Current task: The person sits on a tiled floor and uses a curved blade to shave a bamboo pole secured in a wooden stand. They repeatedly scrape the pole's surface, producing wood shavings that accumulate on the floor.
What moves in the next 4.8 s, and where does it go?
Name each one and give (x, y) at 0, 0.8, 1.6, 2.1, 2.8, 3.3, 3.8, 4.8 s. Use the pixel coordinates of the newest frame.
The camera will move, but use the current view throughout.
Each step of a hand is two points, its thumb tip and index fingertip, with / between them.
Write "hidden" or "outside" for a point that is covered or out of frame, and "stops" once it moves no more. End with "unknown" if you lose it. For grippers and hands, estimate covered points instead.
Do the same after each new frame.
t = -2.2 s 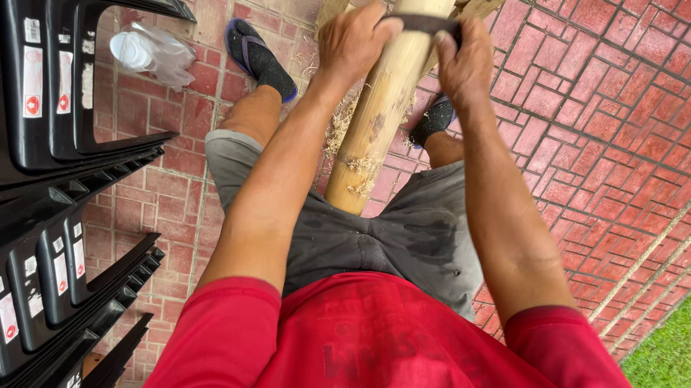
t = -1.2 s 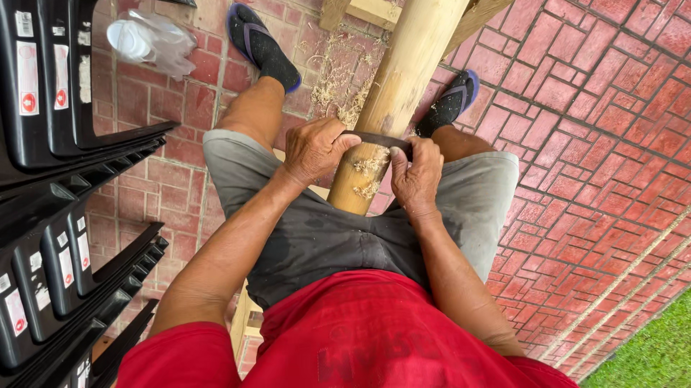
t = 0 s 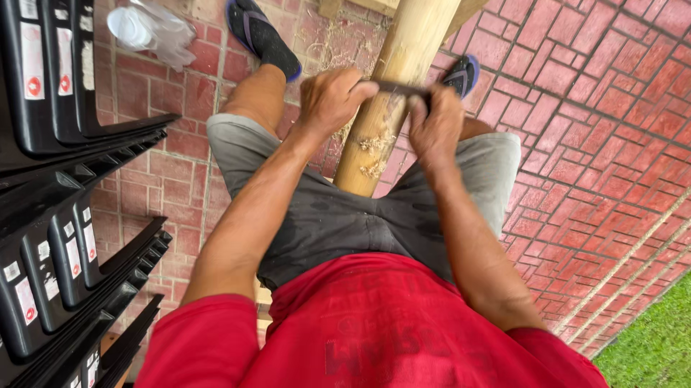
curved dark metal blade: (399, 88) (380, 130) (385, 145) (377, 152) (389, 157) (396, 127) (386, 151) (394, 148)
left hand: (375, 88)/(353, 95) (361, 128)/(341, 129) (368, 135)/(346, 137) (363, 153)/(344, 155) (371, 143)/(359, 144) (374, 141)/(359, 141) (369, 138)/(353, 141) (375, 142)/(369, 141)
right hand: (416, 98)/(428, 89) (398, 137)/(409, 129) (403, 141)/(411, 130) (398, 155)/(404, 149) (403, 145)/(410, 135) (406, 147)/(415, 136) (401, 150)/(408, 140) (403, 136)/(409, 127)

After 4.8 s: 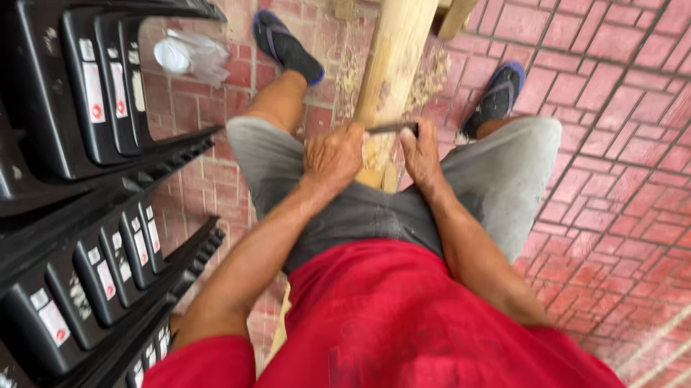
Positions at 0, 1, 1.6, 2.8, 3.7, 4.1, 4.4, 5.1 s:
curved dark metal blade: (390, 127) (379, 131) (406, 4) (387, 99) (398, 37) (371, 116) (369, 129) outside
left hand: (363, 122)/(358, 122) (353, 121)/(342, 120) (377, 10)/(358, 16) (353, 112)/(338, 116) (365, 36)/(351, 40) (344, 115)/(334, 114) (344, 120)/(335, 118) (273, 45)/(283, 59)
right hand: (402, 115)/(410, 104) (397, 131)/(407, 120) (429, 26)/(439, 14) (401, 117)/(413, 107) (419, 50)/(431, 35) (386, 129)/(399, 119) (384, 142)/(399, 126) outside

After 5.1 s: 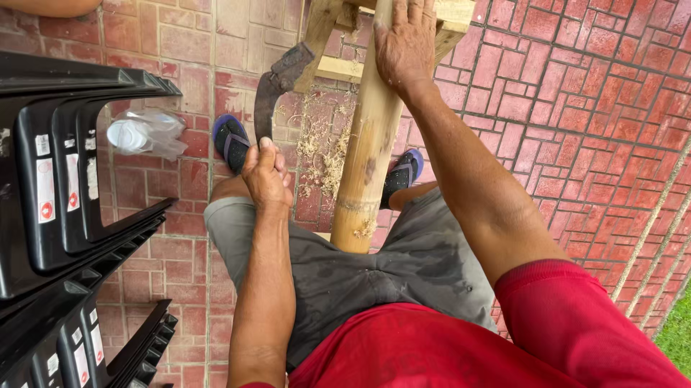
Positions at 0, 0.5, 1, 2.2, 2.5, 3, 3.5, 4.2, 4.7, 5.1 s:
curved dark metal blade: (270, 86) (258, 76) (263, 58) (366, 59) (401, 29) (395, 33) (391, 36) (391, 36) (401, 45) (407, 64)
bamboo pole: (374, 129) (374, 129) (374, 129) (388, 62) (391, 71) (384, 81) (379, 99) (382, 87) (386, 92) (381, 100)
left hand: (264, 138)/(273, 150) (255, 124)/(264, 138) (260, 107)/(269, 121) (332, 81)/(331, 94) (366, 54)/(359, 74) (363, 63)/(360, 77) (362, 71)/(354, 78) (367, 72)/(353, 78) (358, 49)/(342, 61) (374, 73)/(356, 84)
right hand: (378, 20)/outside (362, 183)/(376, 159) (397, 54)/(386, 57) (374, 94)/(386, 74) (380, 95)/(389, 77) (375, 104)/(380, 81) (356, 157)/(381, 130) (356, 156)/(393, 130) (362, 158)/(392, 133) (373, 150)/(403, 134)

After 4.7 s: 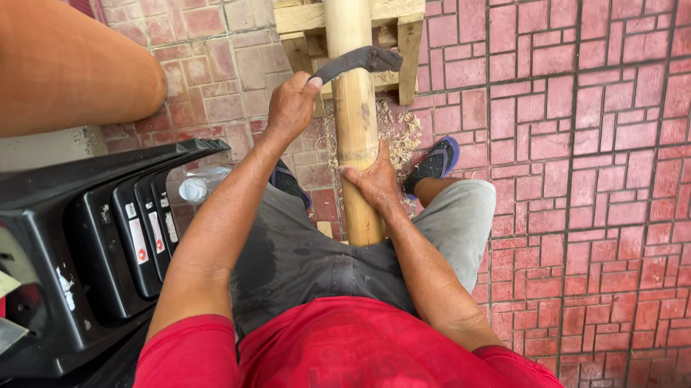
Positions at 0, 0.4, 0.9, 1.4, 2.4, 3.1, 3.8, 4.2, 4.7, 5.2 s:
curved dark metal blade: (352, 59) (360, 74) (353, 53) (351, 58) (349, 48) (353, 118) (341, 47) (348, 54) (348, 50) (352, 138)
left hand: (315, 77)/(307, 90) (330, 92)/(322, 106) (329, 60)/(319, 73) (331, 61)/(319, 73) (327, 56)/(318, 68) (328, 121)/(317, 131) (320, 59)/(315, 62) (325, 67)/(320, 78) (323, 56)/(316, 66) (329, 145)/(321, 153)
right hand: (342, 167)/(370, 136) (355, 156)/(382, 134) (372, 48)/(379, 51) (367, 53)/(382, 55) (366, 51)/(379, 49) (367, 114)/(377, 112) (364, 58)/(376, 46) (365, 60)/(377, 55) (366, 50)/(377, 46) (366, 135)/(380, 127)

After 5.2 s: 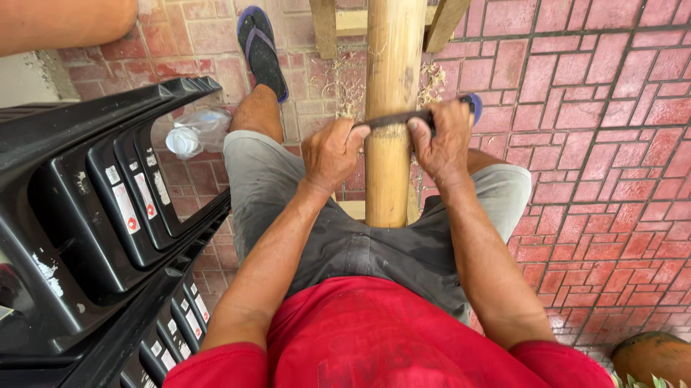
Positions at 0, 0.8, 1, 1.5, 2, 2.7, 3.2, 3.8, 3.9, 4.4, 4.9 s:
curved dark metal blade: (394, 119) (399, 41) (397, 12) (393, 0) (389, 55) (393, 70) (396, 48) (397, 41) outside outside (398, 62)
left hand: (366, 127)/(353, 134) (365, 52)/(350, 66) (363, 23)/(353, 29) (364, 22)/(347, 33) (361, 39)/(352, 52) (359, 74)/(348, 82) (361, 58)/(358, 66) (367, 37)/(353, 57) (367, 6)/(355, 18) outside (367, 56)/(351, 66)
right hand: (412, 116)/(428, 106) (417, 38)/(431, 31) (423, 18)/(438, 15) (414, 16)/(431, 10) (413, 32)/(431, 27) (415, 60)/(429, 51) (416, 48)/(431, 49) (419, 34)/(436, 28) (426, 6)/outside outside (413, 53)/(425, 42)

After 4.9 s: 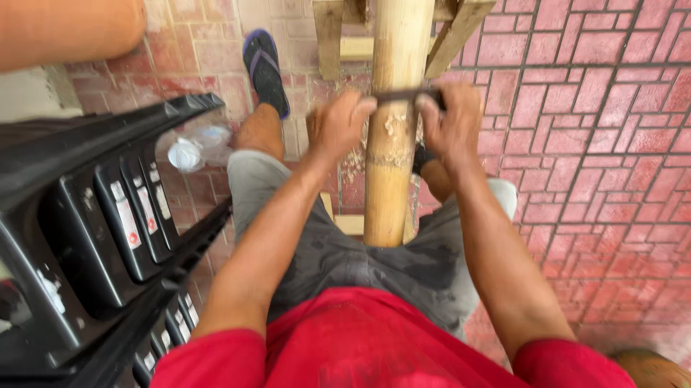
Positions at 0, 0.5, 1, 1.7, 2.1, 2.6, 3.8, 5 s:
curved dark metal blade: (402, 95) (399, 91) (389, 161) (390, 104) (387, 149) (395, 122) (410, 66) (407, 56)
left hand: (373, 89)/(358, 96) (367, 117)/(358, 123) (368, 162)/(354, 164) (365, 117)/(358, 118) (363, 132)/(352, 135) (368, 141)/(353, 147) (378, 78)/(360, 85) (384, 50)/(366, 62)
right hand: (416, 88)/(428, 78) (418, 105)/(431, 99) (411, 166)/(424, 160) (416, 118)/(426, 116) (405, 138)/(422, 133) (414, 146)/(426, 140) (425, 70)/(440, 67) (428, 43)/(439, 29)

